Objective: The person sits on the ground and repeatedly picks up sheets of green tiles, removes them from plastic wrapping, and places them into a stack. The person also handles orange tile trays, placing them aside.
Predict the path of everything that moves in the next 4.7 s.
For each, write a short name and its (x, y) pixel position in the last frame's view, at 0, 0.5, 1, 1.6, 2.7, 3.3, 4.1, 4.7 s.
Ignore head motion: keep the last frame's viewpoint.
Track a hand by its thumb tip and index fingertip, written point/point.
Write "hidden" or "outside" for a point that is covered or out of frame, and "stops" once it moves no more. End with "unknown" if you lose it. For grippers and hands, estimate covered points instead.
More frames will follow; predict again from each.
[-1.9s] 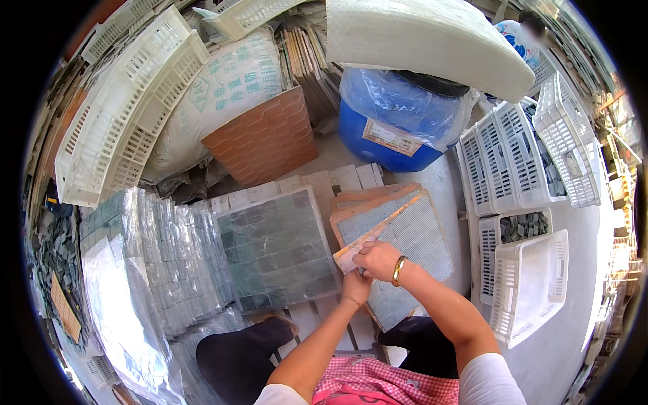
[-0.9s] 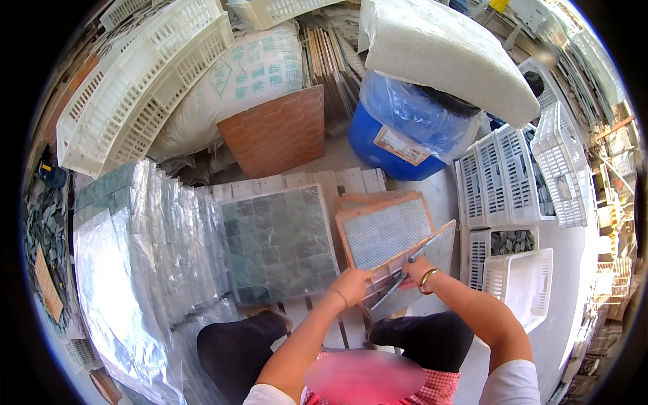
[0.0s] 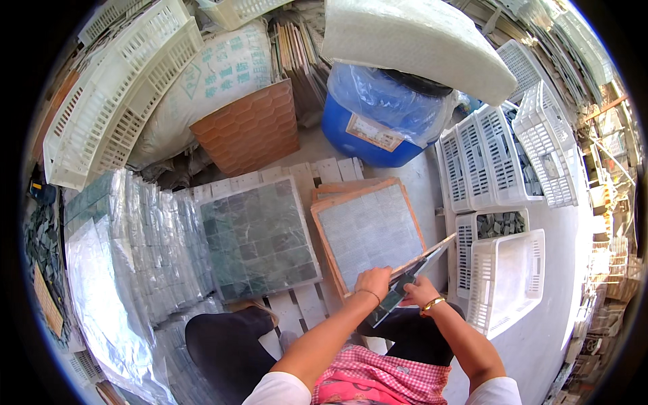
green mosaic tile sheet: (405, 280) (421, 279) (423, 280) (424, 274) (391, 266) (386, 265) (436, 331) (429, 314)
orange grid tile tray: (413, 260) (427, 268) (428, 268) (426, 264) (376, 231) (364, 226) (368, 248) (365, 241)
left hand: (387, 278)/(387, 277) (399, 287)/(398, 286) (400, 287)/(398, 286) (404, 278)/(396, 278) (362, 219)/(365, 205) (350, 260)/(362, 241) (348, 258)/(359, 240) (370, 294)/(381, 292)
right hand: (405, 286)/(407, 287) (412, 282)/(414, 287) (419, 279)/(418, 280) (422, 275)/(418, 278) (404, 254)/(402, 257) (397, 260)/(398, 265) (462, 343)/(461, 342) (479, 357)/(493, 368)

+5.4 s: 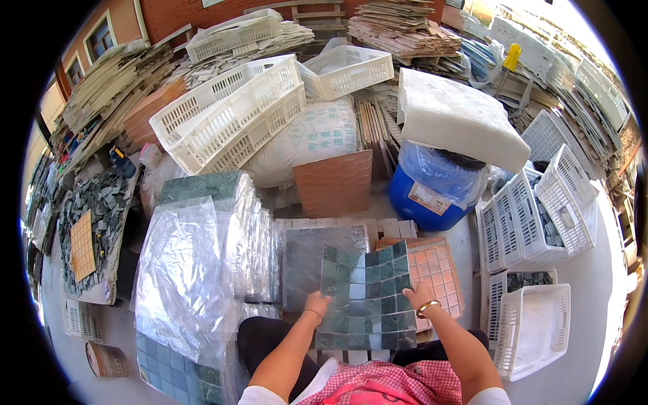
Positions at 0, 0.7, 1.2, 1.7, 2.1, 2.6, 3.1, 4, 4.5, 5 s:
green mosaic tile sheet: (368, 297) (327, 268) (327, 270) (325, 271) (329, 273) (329, 264) stops
orange grid tile tray: (430, 278) (430, 278) (430, 278) (430, 278) (430, 278) (419, 283) (447, 282) (379, 338) (364, 338) (368, 340)
left hand: (328, 297)/(330, 294) (295, 273)/(293, 270) (293, 283)/(279, 274) (290, 288)/(279, 277) (291, 290)/(281, 282) (306, 275)/(301, 264) (344, 313)/(344, 303) (347, 368)/(342, 346) (350, 370)/(349, 350) (344, 371)/(343, 352)
right hand: (405, 289)/(409, 289) (361, 261)/(366, 262) (361, 280)/(372, 269) (366, 286)/(373, 272) (399, 299)/(402, 295) (392, 330)/(388, 337) (416, 312)/(417, 309) (405, 370)/(412, 338) (405, 374)/(410, 340) (397, 377)/(403, 345)

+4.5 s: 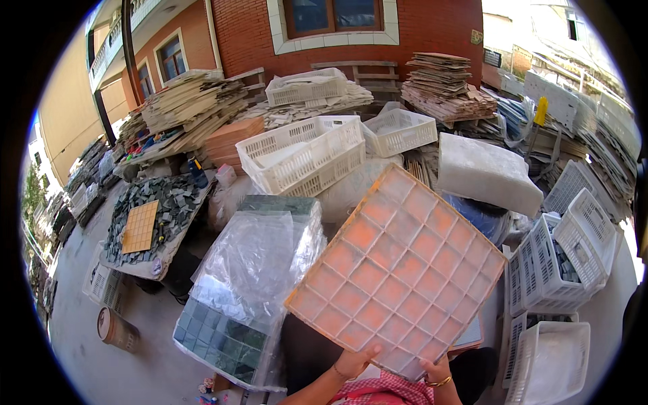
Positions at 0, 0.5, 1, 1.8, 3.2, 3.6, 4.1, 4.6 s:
orange grid tile tray: (397, 271) (397, 272) (394, 278) (314, 255) (173, 290) (152, 315) (160, 350) (198, 376)
left hand: (377, 347)/(379, 334) (372, 351)/(374, 336) (361, 353)/(361, 327) (315, 331)/(307, 312) (194, 328)/(192, 321) (170, 337)/(168, 335) (162, 352)/(161, 350) (191, 356)/(194, 351)
right hand: (422, 362)/(429, 337) (414, 367)/(423, 340) (405, 369)/(414, 344) (480, 329)/(484, 324) (462, 333)/(471, 329) (459, 330)/(469, 327) (459, 328)/(470, 326) (467, 330)/(479, 329)

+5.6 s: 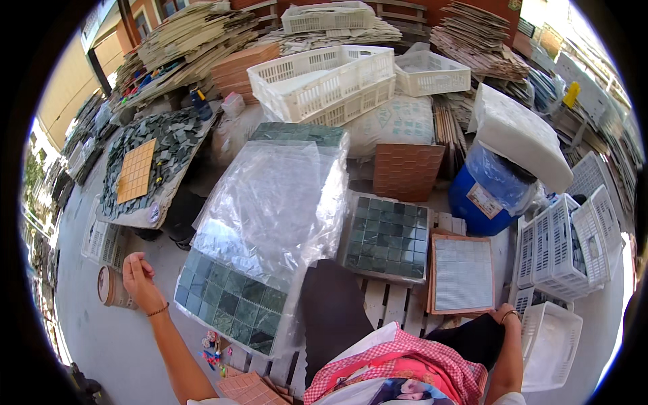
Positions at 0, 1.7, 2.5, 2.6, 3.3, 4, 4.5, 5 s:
clear plastic film sheet: (268, 208) (268, 208) (269, 204) (270, 205) (289, 179) (426, 254) (398, 247) (390, 243)
left hand: (138, 257)/(146, 256) (259, 208)/(245, 193) (235, 193)/(227, 175) (237, 192)/(229, 172) (330, 179)/(332, 175) (414, 222)/(408, 215) (363, 241)/(366, 228) (392, 278)/(387, 260)
right hand: (491, 310)/(500, 313) (454, 309)/(456, 306) (455, 313)/(456, 312) (455, 313)/(456, 312) (442, 285)/(447, 267) (464, 255)/(465, 245) (442, 231)/(442, 229) (421, 225)/(422, 221)

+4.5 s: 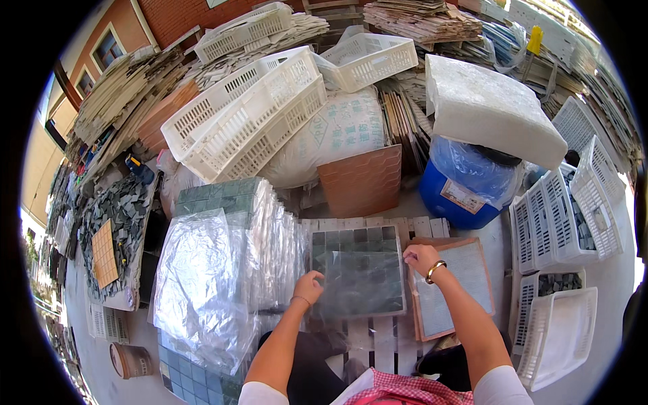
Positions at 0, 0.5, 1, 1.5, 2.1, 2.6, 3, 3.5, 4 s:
clear plastic film sheet: (359, 289) (354, 273) (355, 268) (355, 267) (357, 267) (357, 265) (365, 264) stops
left hand: (320, 289)/(320, 274) (366, 314)/(356, 295) (332, 294)/(329, 274) (326, 293)/(314, 275) (344, 312)/(341, 287) unknown
right hand: (407, 259)/(407, 257) (386, 248)/(387, 241) (385, 291)/(381, 273) (383, 285)/(383, 264) (374, 308)/(363, 291) (380, 310)/(378, 289) (394, 299)/(398, 280) (468, 295)/(484, 287) (469, 294)/(487, 292)

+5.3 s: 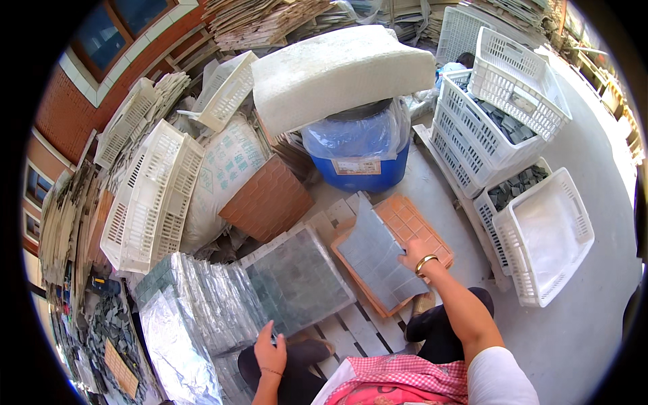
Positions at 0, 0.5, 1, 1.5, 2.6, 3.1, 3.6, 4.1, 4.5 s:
green mosaic tile sheet: (380, 255) (348, 277) (308, 302) (301, 308) (303, 285) (305, 286) stops
left hand: (281, 335)/(270, 322) (347, 286)/(343, 288) (303, 357)/(300, 328) (260, 323)/(261, 320) (273, 294)/(274, 294) (277, 306)/(266, 305) (274, 309)/(267, 306) (279, 312)/(278, 312) (278, 324)/(284, 336)
right hand: (399, 258)/(405, 253) (359, 318)/(364, 312) (357, 288)/(343, 277) (344, 311)/(345, 300) (324, 275)/(326, 271) (331, 280)/(339, 260) (337, 279)/(341, 261) (347, 301)/(350, 281) (365, 295)/(368, 298)

